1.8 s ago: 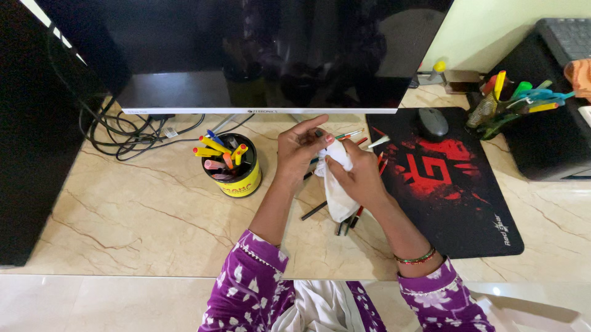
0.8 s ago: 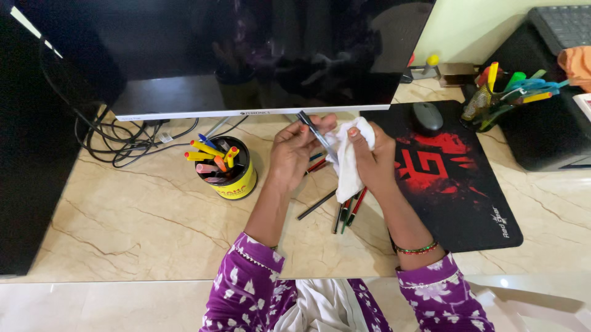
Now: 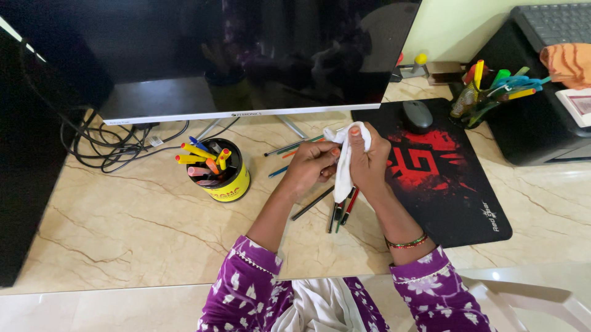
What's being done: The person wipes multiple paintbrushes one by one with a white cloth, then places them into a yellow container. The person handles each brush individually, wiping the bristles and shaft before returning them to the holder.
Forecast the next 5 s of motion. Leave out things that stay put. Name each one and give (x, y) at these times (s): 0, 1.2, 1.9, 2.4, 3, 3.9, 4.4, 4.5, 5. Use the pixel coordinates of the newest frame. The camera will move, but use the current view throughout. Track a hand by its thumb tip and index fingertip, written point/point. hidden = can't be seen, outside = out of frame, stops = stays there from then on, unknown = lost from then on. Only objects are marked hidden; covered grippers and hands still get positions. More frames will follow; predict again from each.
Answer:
white cloth: (346, 159) (300, 197) (295, 196) (302, 195) (308, 166) (369, 148) (376, 145) stops
black-capped pen: hidden (305, 159) (215, 179) hidden hidden hidden hidden hidden hidden
left hand: (337, 154)/(347, 154) (306, 151)/(305, 136) (288, 123)/(292, 124) (298, 137)/(297, 122) (300, 151)/(294, 133) (299, 158)/(300, 156) (297, 150)/(297, 149) (294, 146)/(294, 144) (288, 149)/(288, 142)
right hand: (355, 129)/(348, 140) (318, 147)/(323, 129) (221, 167)/(229, 158) (284, 144)/(283, 130) (323, 170)/(315, 125) (373, 147)/(371, 134) (378, 142)/(377, 127) stops

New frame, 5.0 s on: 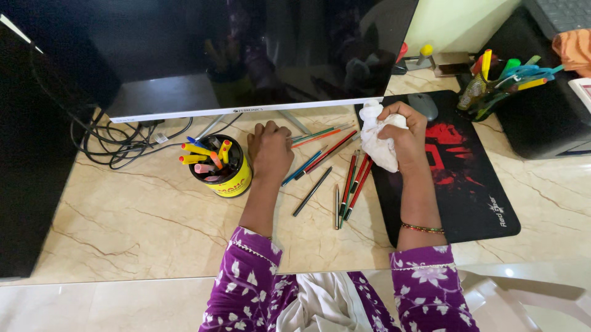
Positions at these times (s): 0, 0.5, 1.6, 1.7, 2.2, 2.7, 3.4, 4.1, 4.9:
white cloth: (380, 138) (367, 145) (344, 152) (348, 150) (324, 182) (329, 179) (327, 182) (326, 181) (321, 184)
black paintbrush with silver ferrule: hidden (306, 128) (344, 127) (341, 133) (307, 145) (316, 154) (307, 145) (310, 143) (153, 192)
left hand: (288, 143)/(289, 137) (303, 134)/(305, 128) (322, 146)/(323, 142) (325, 149)/(324, 140) (304, 127)/(308, 127) (320, 136)/(325, 135) (299, 123)/(303, 127) (308, 126)/(313, 128) (128, 192)/(128, 187)
right hand: (381, 134)/(381, 120) (366, 140)/(364, 120) (341, 125)/(335, 127) (348, 124)/(340, 130) (301, 161)/(300, 165) (309, 153)/(307, 160) (304, 160)/(306, 168) (305, 154)/(303, 161) (299, 173)/(300, 173)

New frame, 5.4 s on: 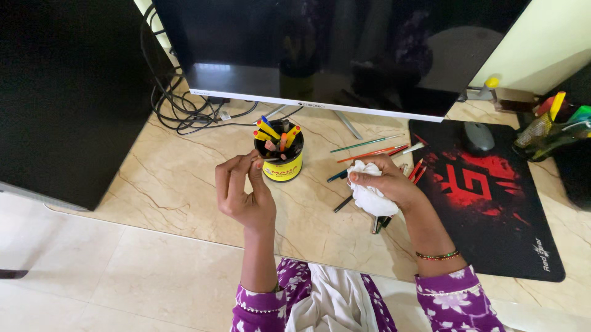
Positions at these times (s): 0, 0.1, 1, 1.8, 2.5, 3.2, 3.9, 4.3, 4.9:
white cloth: (371, 191) (371, 192) (461, 160) (470, 158) (430, 149) (406, 157) (417, 156) (457, 152) (380, 166)
black paintbrush with silver ferrule: (262, 160) (275, 159) hidden hidden hidden hidden hidden hidden hidden
red pencil: (396, 150) (396, 150) (396, 150) (394, 160) (423, 150) (423, 137) (434, 137) (418, 170) (371, 147)
left hand: (257, 156)/(253, 151) (268, 157)/(263, 151) (395, 173)/(389, 168) (371, 176)/(370, 168) (398, 167)/(400, 170) (393, 173)/(384, 167) (394, 171)/(397, 174) (394, 182)/(396, 186) (378, 136)/(380, 131)
right hand: (351, 177)/(351, 176) (351, 177)/(352, 177) (493, 137)/(465, 129) (501, 136)/(475, 125) (449, 131)/(437, 122) (408, 136)/(405, 136) (431, 137)/(420, 134) (489, 131)/(474, 127) (369, 162)/(377, 152)

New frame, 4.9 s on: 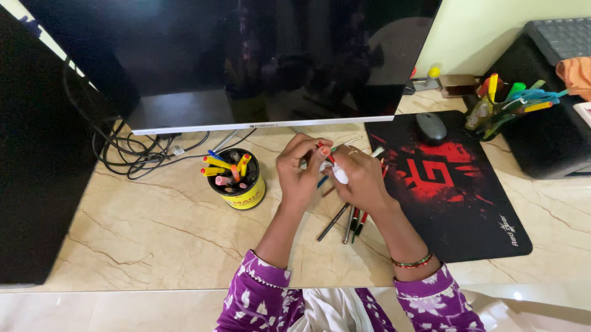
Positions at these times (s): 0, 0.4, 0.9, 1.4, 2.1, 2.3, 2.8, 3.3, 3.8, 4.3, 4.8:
white cloth: (339, 173) (338, 179) (334, 168) (346, 162) (384, 148) (392, 146) (394, 145) (373, 158) (387, 150) (370, 153) (363, 156)
red pencil: (328, 155) (315, 173) (181, 197) (219, 188) stops
red pencil with black end: (356, 214) (356, 214) (356, 214) (356, 214) (356, 214) (369, 193) (367, 168) (375, 156) (369, 162) (379, 140) (378, 133)
left hand: (329, 146)/(330, 140) (302, 175)/(299, 168) (157, 197)/(154, 199) (225, 180)/(202, 164) (362, 193)/(355, 187) (363, 194)/(359, 186) (359, 166)/(353, 169) (364, 161)/(361, 162) (358, 165)/(368, 174) (359, 173)/(358, 165) (356, 169)/(345, 158)
right hand: (328, 171)/(333, 160) (324, 174)/(322, 164) (327, 161)/(330, 155) (340, 152)/(345, 146) (379, 134)/(385, 129) (386, 130)/(393, 125) (396, 128)/(398, 123) (370, 133)/(367, 139) (394, 128)/(388, 125) (369, 137)/(369, 129) (361, 142)/(362, 131)

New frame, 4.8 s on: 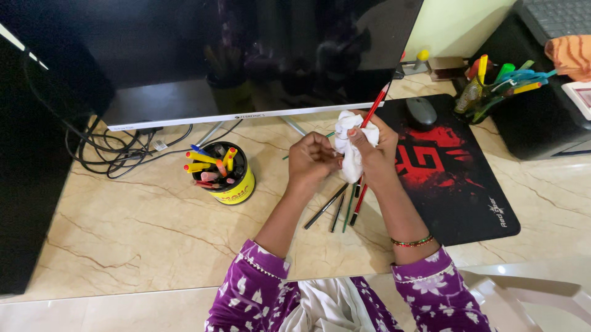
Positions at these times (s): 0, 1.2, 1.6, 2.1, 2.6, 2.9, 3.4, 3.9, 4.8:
white cloth: (352, 144) (338, 174) (330, 181) (339, 182) (332, 173) (323, 176) (292, 184) (295, 182) (410, 135)
red pencil with black end: (366, 122) (322, 146) (318, 153) (314, 152) (323, 156) (307, 160) (134, 219) (189, 185) hidden
red pencil with black end: (360, 198) (360, 198) (360, 198) (360, 198) (360, 198) (360, 198) (360, 198) (360, 198) (368, 181)
left hand: (345, 158)/(334, 147) (326, 147)/(329, 139) (312, 138)/(310, 131) (300, 137)/(295, 133) (324, 143)/(311, 146) (308, 151)/(293, 158) (80, 239)/(77, 253) (179, 174)/(169, 173) (356, 212)/(355, 203)
right hand: (349, 130)/(350, 118) (322, 164)/(332, 141) (316, 169)/(326, 146) (322, 173)/(327, 150) (316, 166)/(323, 133) (306, 174)/(315, 137) (287, 182)/(289, 158) (289, 179)/(292, 153) (426, 119)/(427, 104)

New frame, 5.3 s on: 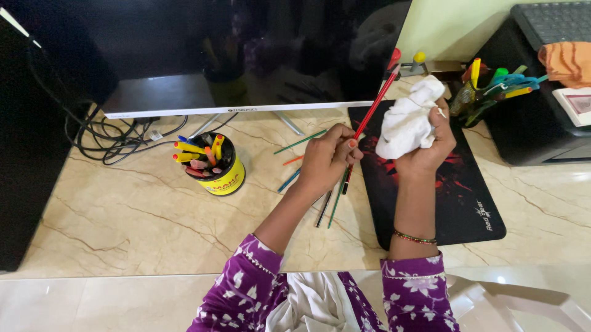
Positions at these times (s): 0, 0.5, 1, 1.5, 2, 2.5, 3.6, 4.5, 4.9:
white cloth: (409, 120) (381, 128) (375, 131) (362, 137) (347, 143) (317, 162) (316, 175) stops
red pencil with black end: (369, 115) (360, 139) (374, 128) (370, 125) (361, 112) (301, 137) (297, 140) (310, 146) (283, 136)
left hand: (352, 140)/(353, 141) (348, 158)/(353, 161) (349, 157)/(354, 162) (342, 163)/(344, 154) (336, 161)/(326, 139) (306, 126)/(302, 123) (300, 132)/(297, 122) (316, 144)/(322, 132) (280, 121)/(280, 112)
right hand: (438, 111)/(432, 89) (387, 113)/(389, 99) (383, 114)/(381, 107) (368, 120)/(365, 109) (345, 125)/(359, 91) (307, 154)/(320, 111) (302, 166)/(308, 119) (312, 160)/(318, 109) (304, 170)/(304, 117)

